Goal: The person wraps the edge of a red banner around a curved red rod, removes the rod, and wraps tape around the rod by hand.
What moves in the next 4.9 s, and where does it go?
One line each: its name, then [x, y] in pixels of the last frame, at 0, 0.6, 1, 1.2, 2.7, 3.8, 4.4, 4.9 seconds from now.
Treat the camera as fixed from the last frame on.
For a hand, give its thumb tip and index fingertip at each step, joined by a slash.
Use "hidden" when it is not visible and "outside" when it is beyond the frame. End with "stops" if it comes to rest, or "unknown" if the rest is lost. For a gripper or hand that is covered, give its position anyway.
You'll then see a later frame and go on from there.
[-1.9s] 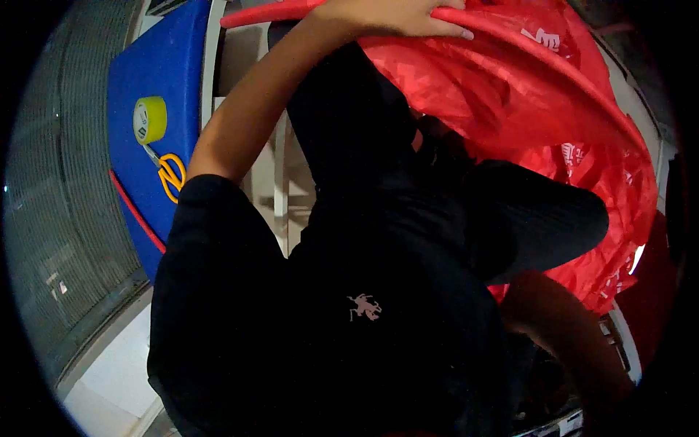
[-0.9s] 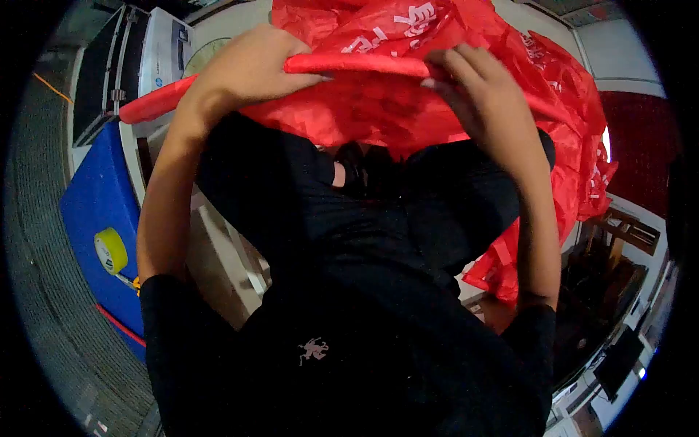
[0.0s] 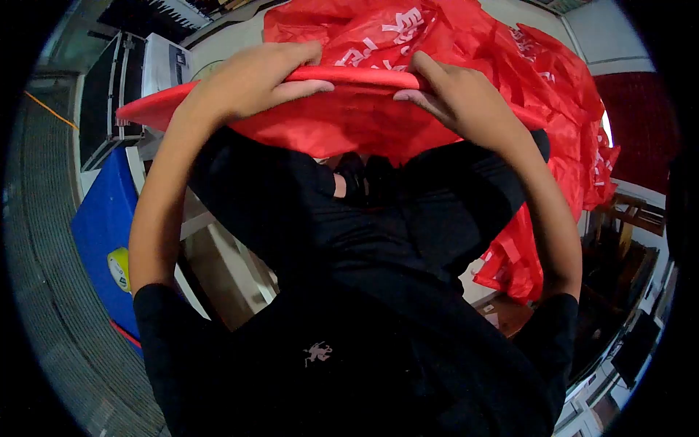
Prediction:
red banner with white characters: [360, 85] [349, 76] [351, 64] [351, 62] [353, 58] [354, 62] [356, 66] [355, 70]
left hand: [320, 92]/[302, 73] [310, 80]/[305, 62] [310, 65]/[310, 45] [311, 63]/[311, 42] [320, 62]/[317, 40] [316, 71]/[316, 50] [324, 77]/[326, 55] [321, 79]/[325, 56]
right hand: [407, 96]/[423, 74] [398, 77]/[406, 54] [395, 62]/[403, 40] [394, 64]/[401, 42] [393, 62]/[391, 36] [390, 66]/[391, 41] [387, 72]/[393, 48] [389, 75]/[391, 47]

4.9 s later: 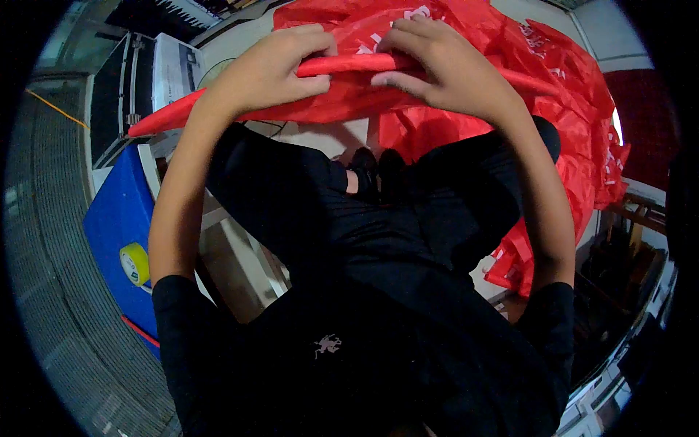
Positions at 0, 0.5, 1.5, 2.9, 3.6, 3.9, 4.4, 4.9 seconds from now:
red banner with white characters: [354, 68] [355, 68] [362, 59] [362, 71] [377, 74] [377, 76] [372, 95] [372, 92]
left hand: [322, 78]/[324, 56] [326, 77]/[322, 57] [340, 71]/[327, 49] [324, 62]/[327, 49] [347, 90]/[330, 58] [308, 74]/[291, 50] [277, 51]/[272, 29] [256, 43]/[249, 23]
right hand: [388, 71]/[388, 43] [385, 74]/[385, 45] [408, 68]/[406, 41] [400, 123]/[405, 106] [391, 110]/[411, 102] [432, 124]/[447, 110] [424, 185]/[433, 174] [437, 181]/[446, 170]

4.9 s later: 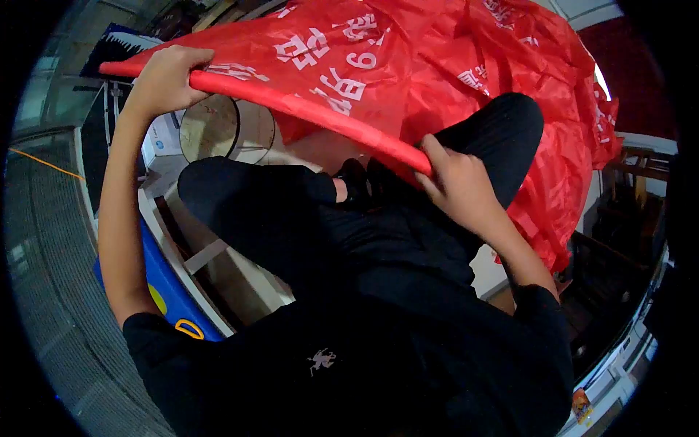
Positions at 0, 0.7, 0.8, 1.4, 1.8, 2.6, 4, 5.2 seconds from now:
red banner with white characters: [322, 105] [335, 91] [333, 98] [331, 96] [329, 97] [316, 89] [330, 70] [329, 49]
left hand: [209, 83]/[199, 65] [210, 97]/[202, 84] [210, 98]/[202, 84] [186, 108]/[177, 101] [181, 113]/[173, 108] [168, 109]/[158, 102] [150, 107]/[158, 105] [147, 101]/[153, 90]
right hand: [405, 178]/[416, 164] [436, 149]/[459, 134] [429, 161]/[448, 147] [443, 140]/[458, 133] [508, 72]/[462, 87] [444, 126]/[454, 112] [541, 76]/[534, 70] [554, 61]/[545, 51]

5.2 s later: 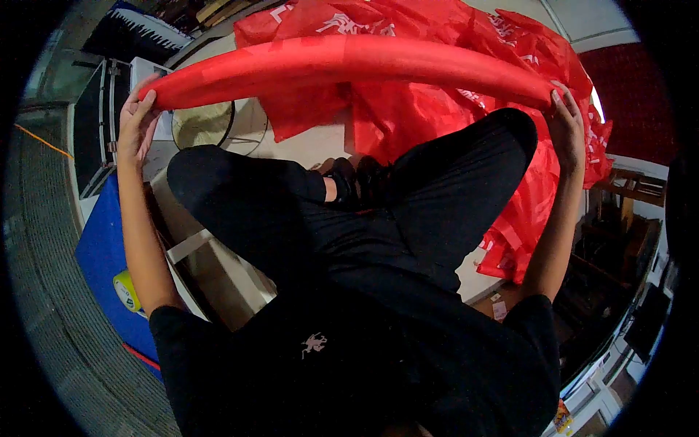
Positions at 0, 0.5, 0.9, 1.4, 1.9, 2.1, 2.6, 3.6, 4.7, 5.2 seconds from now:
red banner with white characters: [352, 61] [349, 68] [348, 66] [348, 65] [345, 65] [345, 71] [353, 106] [352, 108] [344, 109] [377, 91]
left hand: [151, 90]/[158, 77] [149, 92]/[158, 84] [149, 95]/[160, 88] [149, 95]/[158, 83] [149, 92]/[160, 86] [148, 93]/[160, 90] [185, 143]/[179, 121] [278, 150]/[267, 124] [265, 162]/[264, 134] [285, 141]/[283, 115]
right hand: [558, 95]/[550, 83] [552, 107]/[551, 92] [559, 105]/[551, 95] [557, 101]/[551, 87] [557, 103]/[550, 92] [553, 112]/[548, 102] [459, 137]/[464, 116] [455, 137]/[455, 117] [440, 128]/[443, 102] [475, 100]/[477, 78]

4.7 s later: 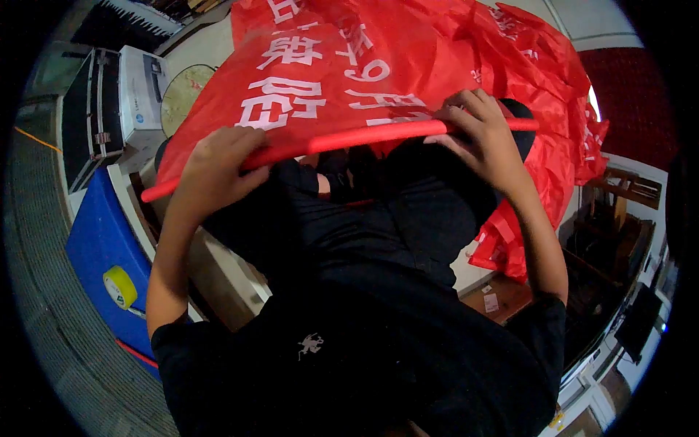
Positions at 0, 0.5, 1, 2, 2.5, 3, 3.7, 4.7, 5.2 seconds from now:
red banner with white characters: [344, 118] [379, 99] [381, 93] [382, 89] [388, 94] [384, 90] [392, 95] [372, 85] [365, 83]
left hand: [261, 171]/[258, 143] [281, 150]/[279, 123] [286, 139]/[283, 111] [264, 122]/[255, 110] [275, 121]/[259, 111] [277, 116]/[267, 95] [286, 124]/[270, 105] [282, 116]/[275, 95] [288, 109]/[273, 98]
right hand: [442, 139]/[447, 112] [480, 110]/[483, 87] [553, 76]/[512, 67] [513, 119]/[512, 103] [508, 132]/[510, 112] [504, 128]/[507, 118] [502, 131]/[508, 115] [489, 96]/[488, 80] [483, 85]/[479, 77]

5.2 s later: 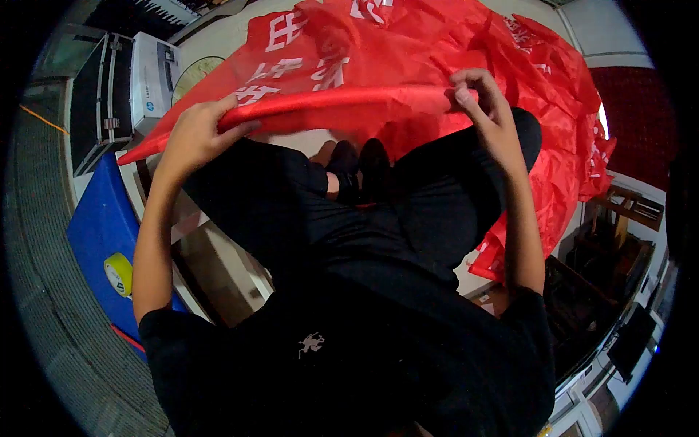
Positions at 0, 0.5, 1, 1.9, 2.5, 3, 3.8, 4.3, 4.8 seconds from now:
red banner with white characters: [319, 98] [320, 96] [318, 101] [301, 103] [277, 93] [277, 91] [271, 80] [269, 84] [282, 76]
left hand: [247, 126]/[236, 114] [245, 126]/[239, 104] [248, 126]/[237, 112] [239, 124]/[230, 113] [211, 128]/[197, 116] [204, 119]/[188, 112] [194, 118]/[181, 111] [191, 117]/[178, 107] [208, 110]/[189, 104]
right hand: [456, 96]/[453, 87] [449, 98]/[449, 87] [444, 96]/[448, 82] [383, 125]/[391, 102] [373, 107]/[376, 87] [375, 93]/[378, 70] [379, 81]/[381, 54] [369, 90]/[372, 63] [381, 89]/[401, 64]

